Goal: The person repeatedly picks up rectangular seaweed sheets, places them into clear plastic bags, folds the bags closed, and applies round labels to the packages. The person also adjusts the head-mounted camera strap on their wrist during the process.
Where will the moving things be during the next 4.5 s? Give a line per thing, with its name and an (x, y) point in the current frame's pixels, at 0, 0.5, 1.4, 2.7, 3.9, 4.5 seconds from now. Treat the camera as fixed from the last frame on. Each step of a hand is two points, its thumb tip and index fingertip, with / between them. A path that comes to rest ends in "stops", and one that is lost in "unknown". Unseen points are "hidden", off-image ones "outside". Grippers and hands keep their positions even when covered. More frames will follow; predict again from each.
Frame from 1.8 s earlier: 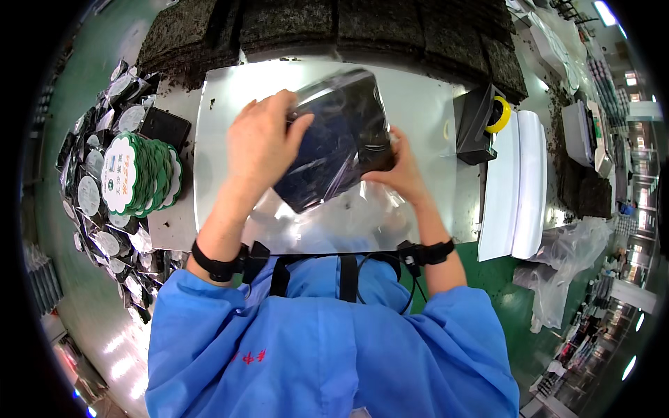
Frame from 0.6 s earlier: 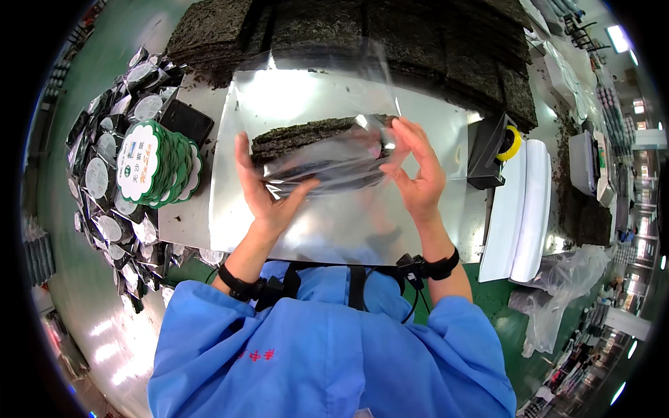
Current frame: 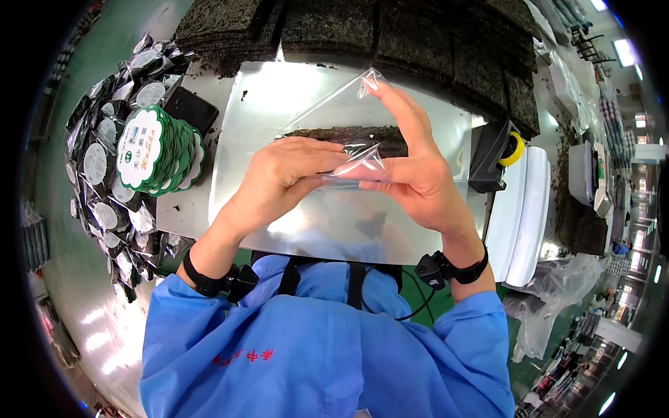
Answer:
seaweed stack in clear wrapper: (343, 157) (348, 159) (369, 196) (373, 139) (373, 135) (352, 201)
left hand: (322, 181)/(343, 164) (331, 140)/(322, 95) (350, 175)/(358, 172) (335, 126)/(354, 100) (357, 124)/(356, 97) (346, 157)/(345, 148)
right hand: (362, 184)/(356, 165) (386, 169)/(381, 150) (408, 182)/(413, 166) (504, 182)/(503, 183) (392, 181)/(401, 188) (505, 262)/(517, 260)

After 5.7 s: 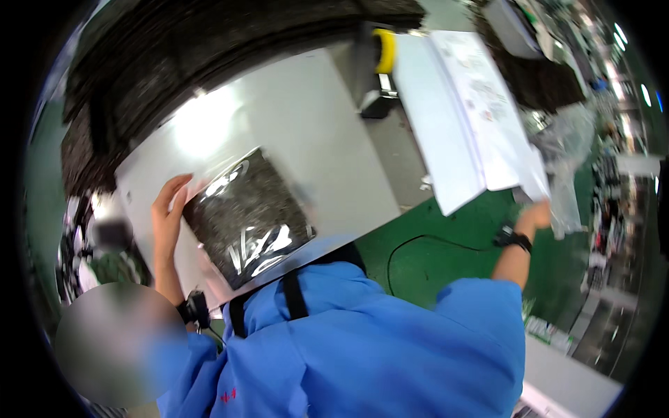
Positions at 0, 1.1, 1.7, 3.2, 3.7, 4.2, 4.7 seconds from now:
seaweed stack in clear wrapper: (248, 217) (251, 222) (213, 226) hidden hidden hidden hidden
round white printed label: (535, 176) (246, 224) (217, 228) hidden hidden hidden hidden
green and white scalloped label: (96, 291) (96, 291) (96, 291) (99, 292) (93, 296) (236, 196) (244, 189)
stack of dark seaweed sheets: hidden hidden (64, 175) (76, 160) (189, 99) (362, 123) (298, 148)
left hand: (186, 187)/(188, 176) (196, 197)/(199, 185) (182, 250)/(148, 220) (127, 317)/(112, 309) (112, 311)/(106, 306) (218, 171)/(218, 169) (224, 160)/(219, 152)
right hand: (544, 195)/(544, 194) (267, 248)/(253, 205) (261, 200)/(264, 178) (91, 137)/(98, 123) (279, 68)/(279, 54) (434, 143)/(429, 118) (368, 164)/(364, 139)

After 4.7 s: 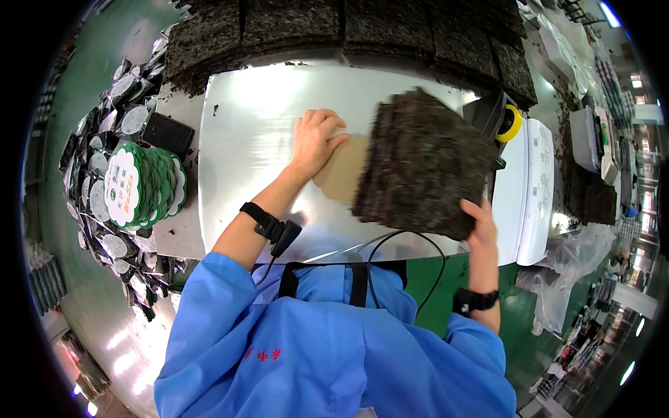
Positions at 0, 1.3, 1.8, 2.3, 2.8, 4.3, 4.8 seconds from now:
stack of dark seaweed sheets: (426, 165) (347, 156) stops
left hand: (339, 133)/(339, 124) (352, 169)/(346, 128) (350, 168)/(345, 128) (348, 168)/(343, 128) (329, 151)/(314, 113) (320, 166)/(318, 115) (401, 129)/(391, 121)
right hand: (464, 205)/(464, 183) (379, 180)/(399, 156) (449, 246)/(459, 240) (404, 212)/(396, 185) (347, 194)/(340, 150) (335, 172)/(337, 132) (328, 189)/(331, 142)

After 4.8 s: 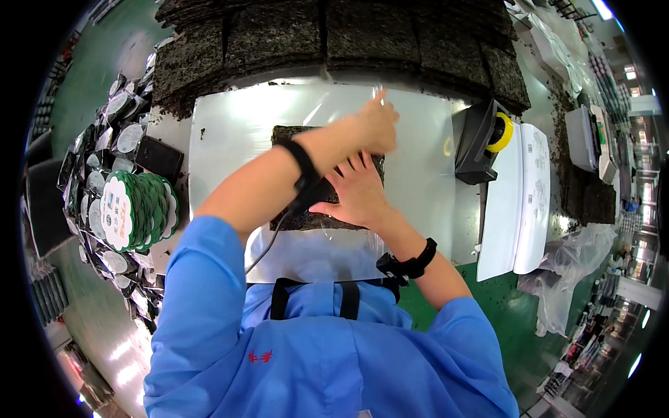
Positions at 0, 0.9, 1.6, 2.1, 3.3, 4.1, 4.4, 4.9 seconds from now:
stack of dark seaweed sheets: (327, 178) (327, 178) (327, 178) (327, 178) (327, 178) (329, 178) (328, 183) (319, 234)
clear plastic wrapping sheet: (327, 178) (302, 175) (326, 178) (329, 177) (328, 179) (331, 179) (333, 175) (334, 208)
left hand: (388, 144)/(378, 136) (219, 180)/(207, 164) (280, 193)/(279, 197) (336, 194)/(339, 192) (339, 208)/(342, 194) (315, 160)/(292, 124) (295, 166)/(263, 116) (290, 242)/(283, 232)
right hand: (315, 210)/(316, 163) (312, 209)/(313, 154) (313, 207)/(315, 152) (337, 220)/(339, 186) (410, 176)/(409, 180) (372, 143)/(389, 120) (371, 167)/(396, 127) (357, 248)/(364, 231)

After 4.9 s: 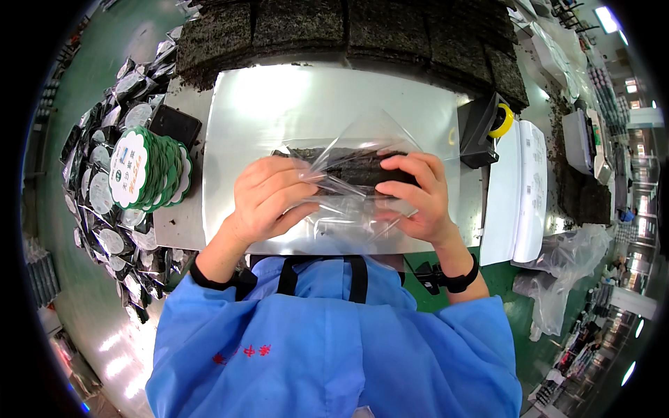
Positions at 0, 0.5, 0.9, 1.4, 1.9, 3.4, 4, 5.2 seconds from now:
stack of dark seaweed sheets: (350, 176) (351, 180) (353, 186) (344, 194) (348, 188) (351, 170) (373, 142) (347, 131)
clear plastic wrapping sheet: (350, 178) (354, 178) (357, 181) (355, 188) (357, 185) (351, 176) (366, 150) (344, 145)
left hand: (313, 197)/(311, 181) (333, 204)/(352, 184) (337, 208)/(348, 199) (339, 221)/(348, 212) (334, 221)/(348, 204) (334, 197)/(376, 185) (327, 139)/(350, 112) (344, 126)/(338, 110)
right hand: (376, 206)/(385, 187) (388, 199)/(375, 189) (416, 184)/(408, 148) (394, 140)/(407, 133) (384, 228)/(387, 167) (397, 181)/(410, 145) (495, 151)/(495, 154) (370, 167)/(396, 148)

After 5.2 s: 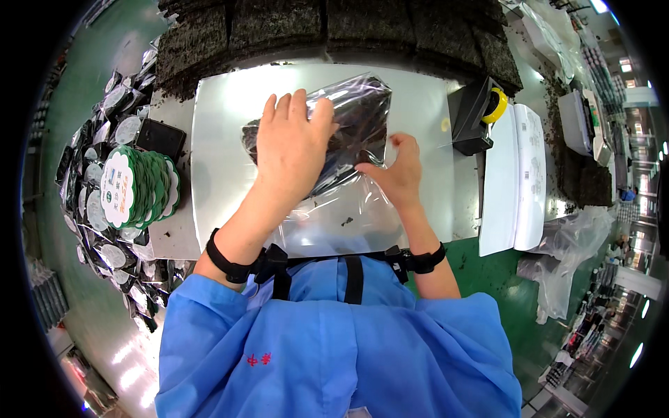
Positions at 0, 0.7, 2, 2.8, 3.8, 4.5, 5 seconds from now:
stack of dark seaweed sheets: (324, 134) (316, 127) (323, 160) (330, 176) (335, 193) (328, 170) (327, 144)
clear plastic wrapping sheet: (326, 146) (324, 110) (321, 159) (331, 172) (337, 180) (328, 170) (327, 144)
left hand: (325, 126)/(317, 111) (290, 144)/(269, 79) (292, 186)/(308, 169) (315, 220)/(320, 200) (301, 173)/(309, 160) (303, 189)/(345, 175) (287, 147)/(304, 117)
right hand: (358, 164)/(384, 142) (463, 189)/(466, 70) (348, 186)/(332, 174) (375, 204)/(361, 170) (383, 170)/(383, 157) (380, 168)/(385, 130) (431, 145)/(436, 134)

